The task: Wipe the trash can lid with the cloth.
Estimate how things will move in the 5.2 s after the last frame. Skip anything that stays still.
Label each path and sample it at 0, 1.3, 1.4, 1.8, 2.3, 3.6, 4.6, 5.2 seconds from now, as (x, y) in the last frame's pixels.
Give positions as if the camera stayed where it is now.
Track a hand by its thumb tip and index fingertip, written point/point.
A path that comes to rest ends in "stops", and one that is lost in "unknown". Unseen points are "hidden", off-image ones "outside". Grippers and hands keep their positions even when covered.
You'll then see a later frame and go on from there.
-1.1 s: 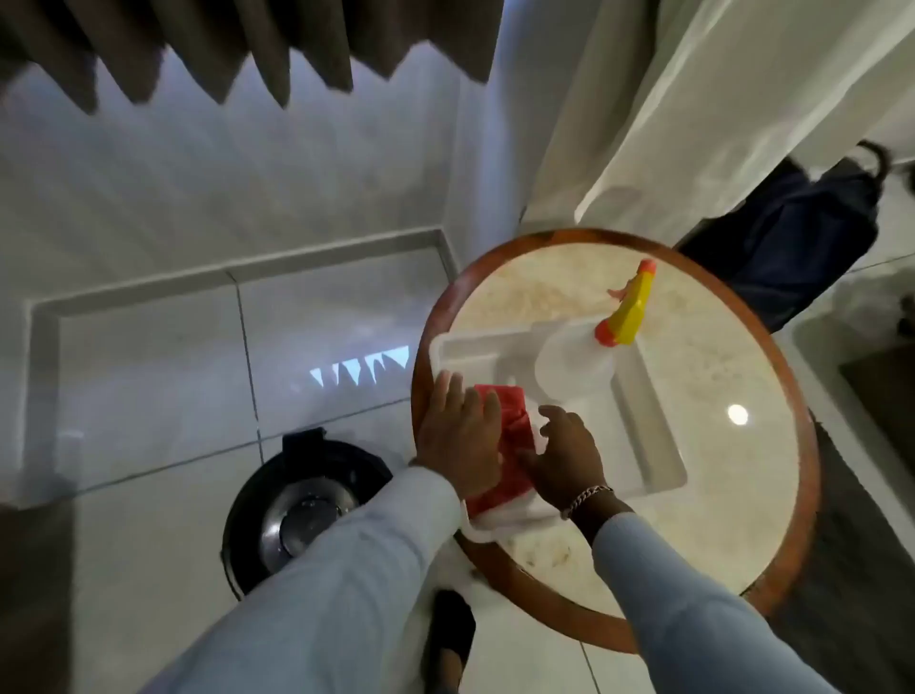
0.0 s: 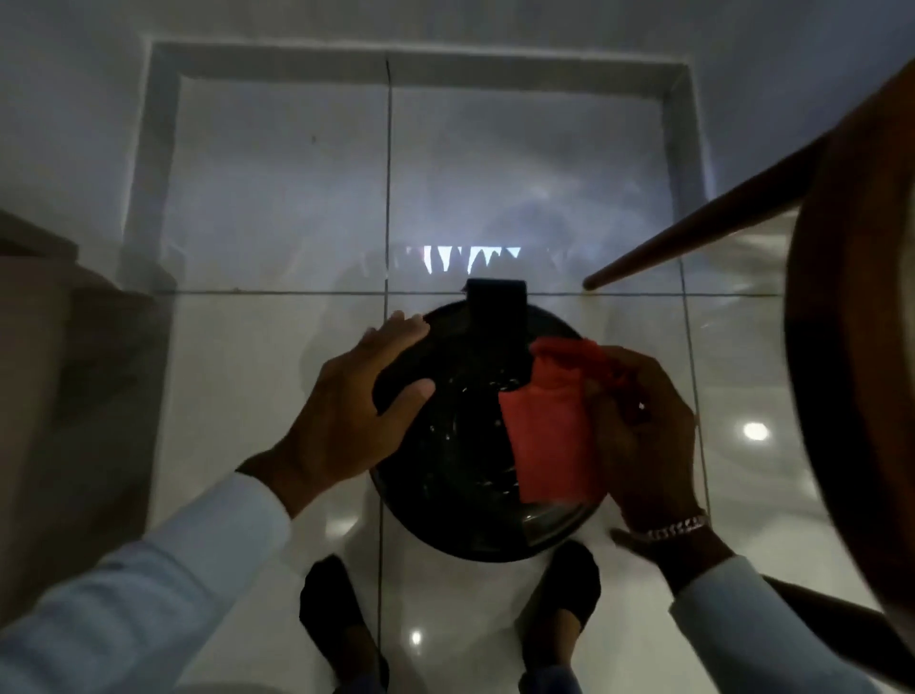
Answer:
red cloth: (558, 422) (492, 412) (496, 407) (486, 415) (463, 422) (495, 434) (499, 438) (576, 486)
left hand: (432, 384)/(423, 319) (443, 474)/(434, 349) (444, 473)/(435, 348) (443, 475)/(434, 350) (444, 473)/(436, 350) (499, 349)/(526, 308) stops
right hand: (595, 382)/(593, 357) (480, 440)/(489, 378) (487, 405)/(508, 352) (475, 428)/(486, 373) (444, 441)/(445, 391) (485, 469)/(468, 427) (452, 478)/(473, 426) (572, 462)/(619, 455)

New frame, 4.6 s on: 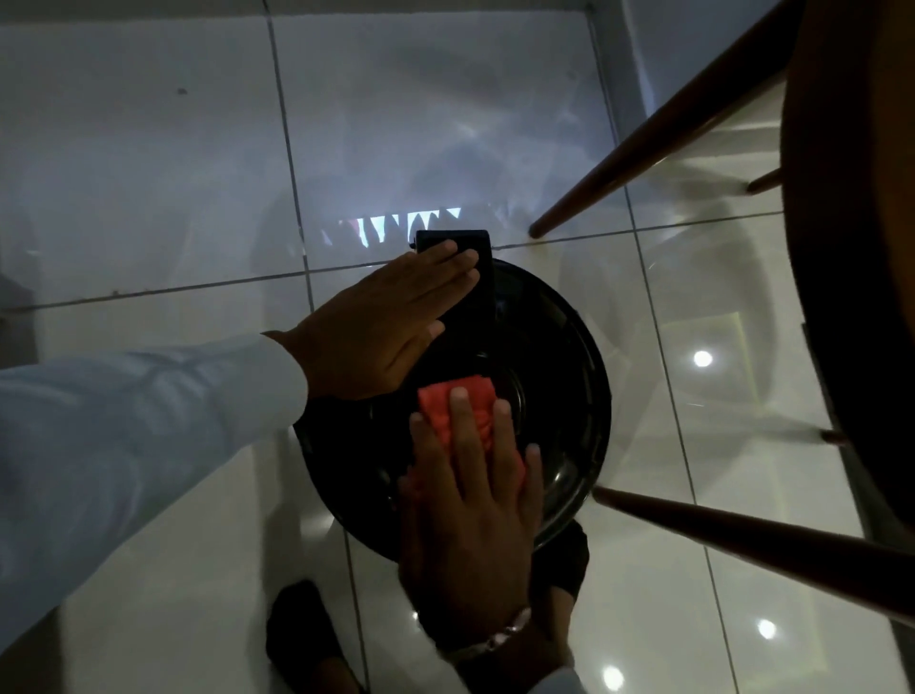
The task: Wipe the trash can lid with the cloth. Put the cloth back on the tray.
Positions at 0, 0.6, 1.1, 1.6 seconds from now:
red cloth: (455, 426) (555, 469) (375, 539) (507, 442)
left hand: (439, 325)/(467, 270) (437, 324)/(465, 265) (441, 325)/(465, 263) (568, 284)/(593, 319)
right hand: (404, 485)/(420, 417) (546, 443)/(598, 421) (281, 644)/(333, 613) (638, 361)/(661, 275)

